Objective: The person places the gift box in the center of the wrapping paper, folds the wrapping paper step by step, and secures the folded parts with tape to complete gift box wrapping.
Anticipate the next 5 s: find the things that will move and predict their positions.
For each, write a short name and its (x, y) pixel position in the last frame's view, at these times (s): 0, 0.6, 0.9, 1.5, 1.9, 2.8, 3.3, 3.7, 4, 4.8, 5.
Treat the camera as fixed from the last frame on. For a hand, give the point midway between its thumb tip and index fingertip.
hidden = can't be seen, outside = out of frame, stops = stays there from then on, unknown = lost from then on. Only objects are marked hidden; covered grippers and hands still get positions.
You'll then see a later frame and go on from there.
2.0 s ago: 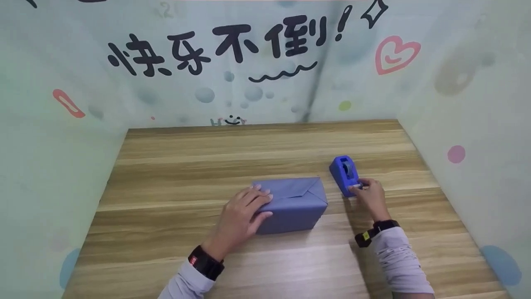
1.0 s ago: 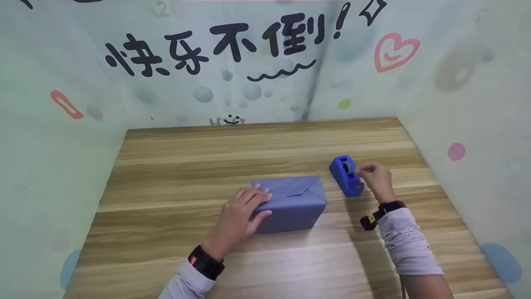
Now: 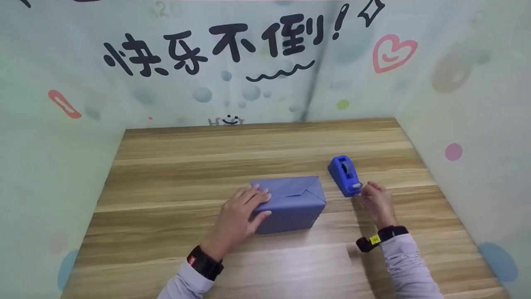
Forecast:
small piece of clear tape: (359, 189) (359, 189) (359, 189) (360, 187) (359, 187) (300, 191) (285, 197) stops
right hand: (363, 179) (360, 182) (358, 183) (360, 183) (361, 182) (304, 182) (285, 189) (284, 187) (284, 187) (282, 177) (281, 175)

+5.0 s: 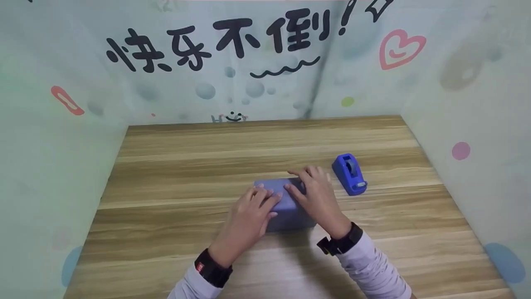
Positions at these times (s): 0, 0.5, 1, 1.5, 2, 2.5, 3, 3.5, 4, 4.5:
gift box wrapped in blue paper: (289, 205) (289, 205) (290, 206) (290, 203) (289, 200) (299, 189) (299, 200) (296, 203) (292, 196) (288, 188)
left hand: (277, 198) (278, 201) (278, 201) (278, 197) (268, 188) (261, 202) (274, 207) (265, 200) (265, 193) (260, 183)
right hand: (285, 174) (287, 188) (296, 196) (300, 195) (299, 189) (320, 186) (328, 202) (317, 210) (315, 198) (316, 189)

